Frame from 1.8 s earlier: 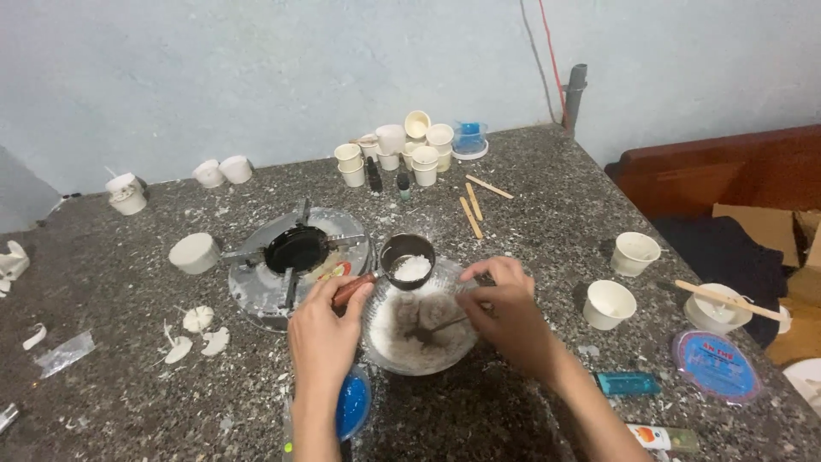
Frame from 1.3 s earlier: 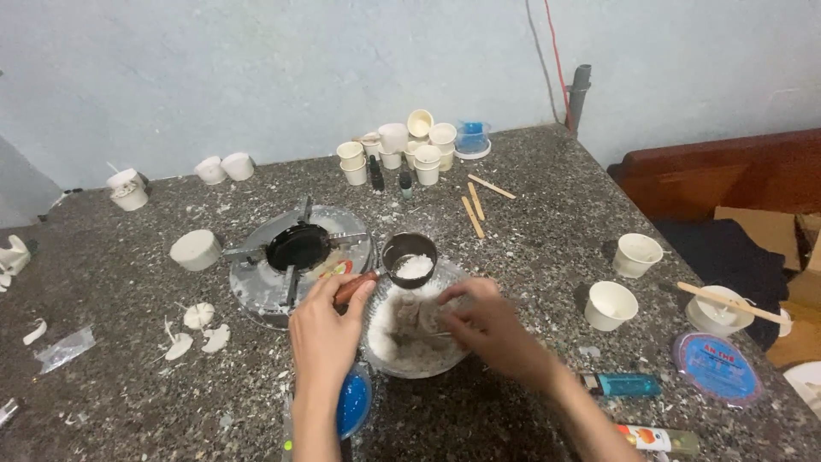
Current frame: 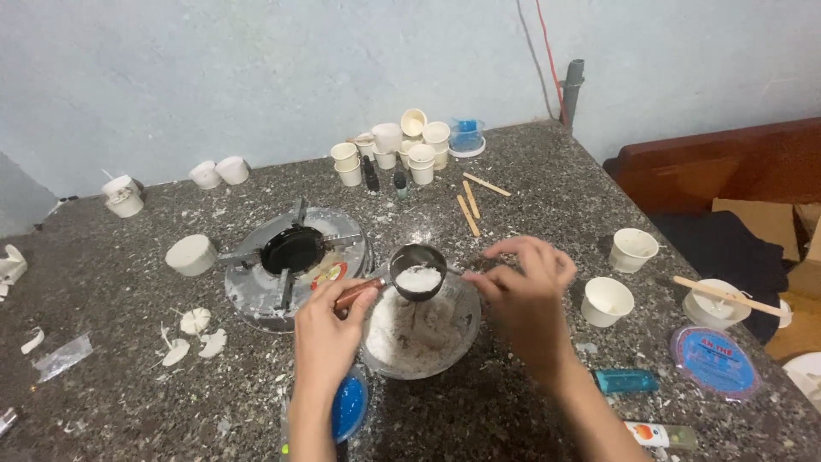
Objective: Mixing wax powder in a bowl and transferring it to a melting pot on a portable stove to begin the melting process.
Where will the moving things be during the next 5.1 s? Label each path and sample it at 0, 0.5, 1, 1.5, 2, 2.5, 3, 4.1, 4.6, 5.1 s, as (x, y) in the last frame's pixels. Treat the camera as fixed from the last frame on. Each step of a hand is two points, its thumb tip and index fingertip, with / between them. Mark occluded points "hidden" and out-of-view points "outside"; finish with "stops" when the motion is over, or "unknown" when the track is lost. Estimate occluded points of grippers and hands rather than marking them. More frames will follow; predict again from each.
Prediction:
small black melting pot with wooden handle: (416, 273) (404, 264) (412, 274) (411, 275) (412, 276) (415, 273) (412, 269) (413, 267) (394, 260) (400, 262)
metal spoon: (452, 271) (464, 263) (422, 323) (439, 324) (432, 334) (431, 334) (458, 280) (460, 278) (414, 325) (399, 334)
left hand: (375, 294)/(369, 282) (364, 290)/(358, 274) (371, 293)/(362, 282) (371, 293)/(362, 283) (372, 293)/(363, 283) (373, 290)/(366, 281) (371, 291)/(364, 278) (370, 291)/(367, 276) (352, 285)/(346, 275) (361, 287)/(351, 278)
right hand: (465, 278)/(484, 285) (499, 262)/(502, 284) (431, 321)/(451, 330) (449, 315)/(471, 335) (442, 310)/(463, 341) (444, 311)/(459, 339) (484, 267)/(503, 306) (486, 274)/(491, 303) (416, 337)/(440, 349) (408, 345)/(444, 364)

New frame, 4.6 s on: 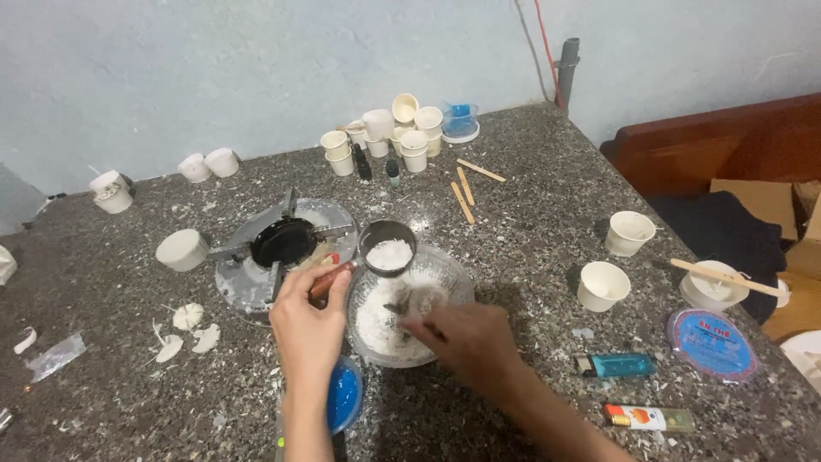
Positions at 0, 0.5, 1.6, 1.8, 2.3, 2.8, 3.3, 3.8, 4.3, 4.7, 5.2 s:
small black melting pot with wooden handle: (386, 250) (393, 252) (407, 260) (415, 264) (408, 258) (388, 250) (392, 251) (393, 250) (392, 249) (391, 249) (413, 266)
metal spoon: (408, 316) (393, 325) (464, 258) (472, 245) (463, 244) (420, 313) (398, 316) (410, 312) (416, 323) (428, 285) (448, 263)
left hand: (344, 276)/(338, 267) (353, 278)/(343, 269) (365, 280)/(357, 269) (373, 283)/(367, 271) (366, 284)/(358, 267) (348, 275)/(339, 267) (351, 276)/(344, 269) (353, 275)/(345, 267) (352, 274)/(344, 265) (349, 274)/(342, 265) (371, 283)/(366, 271)
right hand: (410, 327)/(434, 339) (402, 335)/(439, 353) (501, 238)/(497, 273) (503, 237)/(502, 273) (497, 251)/(492, 272) (445, 291)/(451, 308) (416, 323)/(412, 320) (426, 304)/(443, 324) (438, 304)/(441, 328) (465, 273)/(463, 297) (472, 266)/(484, 298)

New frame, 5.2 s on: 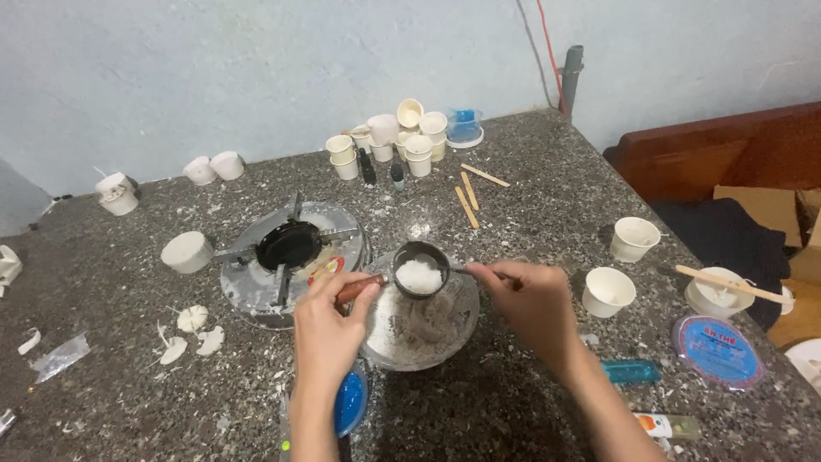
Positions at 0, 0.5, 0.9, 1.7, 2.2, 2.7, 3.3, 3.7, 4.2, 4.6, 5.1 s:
small black melting pot with wooden handle: (418, 271) (418, 278) (400, 291) (400, 291) (400, 289) (415, 288) stops
metal spoon: (454, 268) (454, 279) (431, 275) (431, 275) (430, 281) (430, 270) stops
clear bowl of wax powder: (417, 314) (417, 314) (417, 314) (417, 314) (409, 302) (425, 298) stops
clear plastic tub of blue gel: (350, 399) (350, 399) (350, 399) (350, 399) (350, 399) (350, 399) (350, 399) (337, 391) (335, 392) stops
green-handled scissors: (285, 435) (285, 435) (285, 435) (285, 435) (285, 435) outside outside outside outside outside outside
left hand: (376, 288)/(371, 276) (376, 290)/(373, 284) (306, 284)/(322, 292) (239, 294)/(220, 273) (251, 420)/(213, 374) outside/(277, 428) outside outside outside outside outside/(235, 459)
right hand: (478, 271)/(490, 303) (471, 274)/(477, 291) (501, 249)/(492, 258) (498, 251)/(522, 195) (389, 387)/(389, 361) (467, 352)/(456, 337) outside/(335, 434) outside/(345, 349) (308, 459)/(353, 352) outside/(358, 349) (306, 454)/(358, 346)

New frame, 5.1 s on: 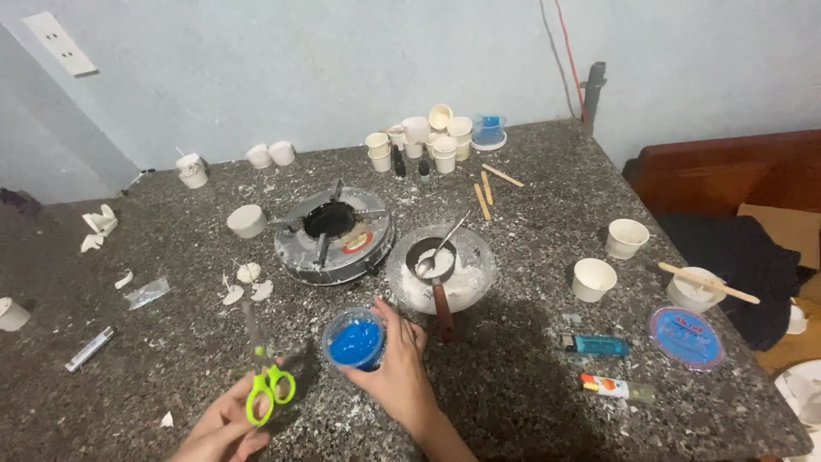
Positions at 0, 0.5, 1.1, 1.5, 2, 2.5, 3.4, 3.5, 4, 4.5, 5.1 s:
green-handled scissors: (266, 376) (246, 357) (291, 368) (319, 377) (323, 367) (328, 359) (328, 362) (328, 363) (298, 363) (260, 352) (215, 242)
small chunk of blue gel: hidden hidden hidden hidden hidden hidden hidden hidden (344, 321) (295, 300) (243, 186)
left hand: (266, 408)/(279, 376) (258, 375)/(272, 347) (295, 389)/(288, 354) (310, 397)/(317, 365) (316, 392)/(310, 377) (326, 377)/(326, 355) (320, 382)/(332, 354) (315, 384)/(329, 353) (298, 380)/(305, 354) (256, 371)/(262, 340) (225, 254)/(221, 231)
right hand: (334, 370)/(379, 298) (337, 369)/(377, 300) (336, 370)/(376, 301) (337, 371)/(377, 302) (337, 370)/(378, 301) (340, 371)/(379, 303) (340, 374)/(381, 305) (340, 374)/(381, 304) (339, 374)/(382, 301) (532, 382)/(528, 357) (605, 398)/(597, 374)

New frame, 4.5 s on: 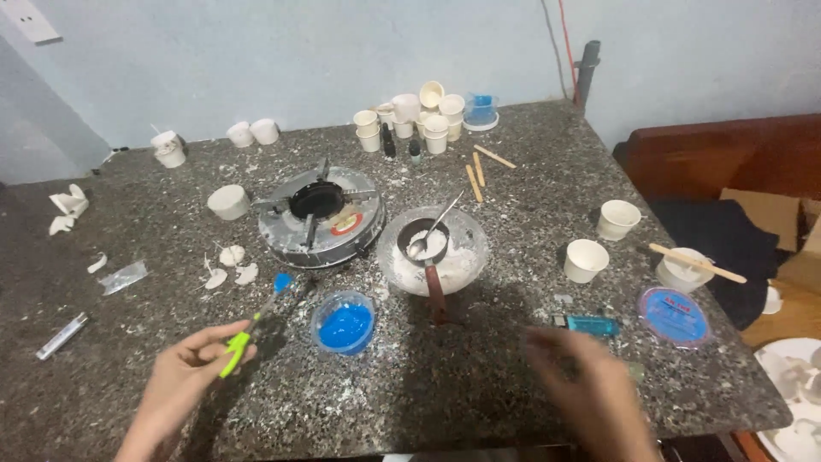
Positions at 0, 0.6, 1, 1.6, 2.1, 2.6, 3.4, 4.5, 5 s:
green-handled scissors: (246, 336) (197, 222) (209, 171) (227, 169) (218, 163) (242, 177) (251, 184) (255, 206) (265, 209)
orange and white lighter: (606, 367) (602, 366) (589, 286) (307, 154) (329, 160) (307, 195) (307, 196) (448, 121) hidden
small chunk of blue gel: (282, 282) (224, 161) (249, 128) (259, 137) (251, 130) (275, 151) (288, 162) (284, 192) (289, 209)
left hand: (243, 355)/(249, 323) (206, 234)/(201, 209) (211, 187)/(214, 167) (219, 193)/(227, 171) (216, 180)/(223, 166) (232, 186)/(248, 178) (234, 195)/(256, 187) (249, 222)/(255, 206) (258, 224)/(255, 216)
right hand: (526, 362)/(523, 338) (596, 376)/(589, 353) (577, 315)/(572, 286) (307, 157)/(314, 145) (319, 150)/(325, 157) (308, 175)/(306, 202) (314, 182)/(308, 202) (482, 113)/(453, 125) (489, 117)/(491, 137)

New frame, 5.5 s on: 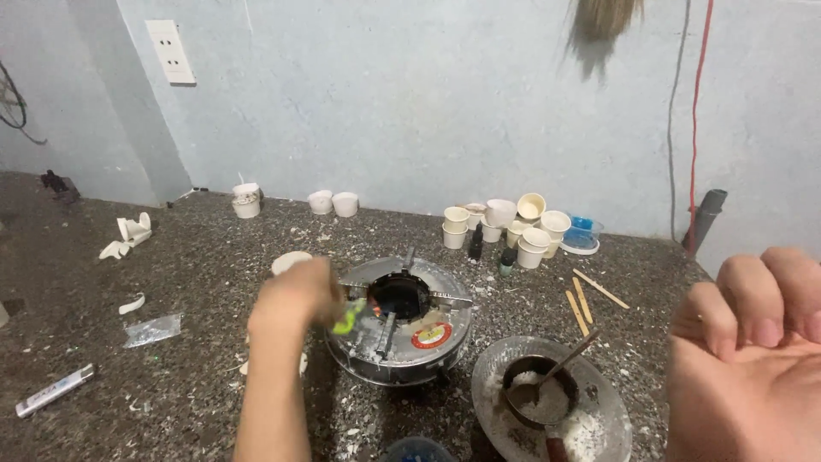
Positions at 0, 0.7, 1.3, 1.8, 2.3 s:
green-handled scissors: (351, 312) (304, 286) (228, 395) (222, 436) outside
left hand: (338, 317)/(343, 304) (289, 310)/(307, 268) (223, 416)/(221, 393) (216, 446)/(207, 431) outside/(263, 435)
right hand: outside/(820, 336) outside outside outside outside

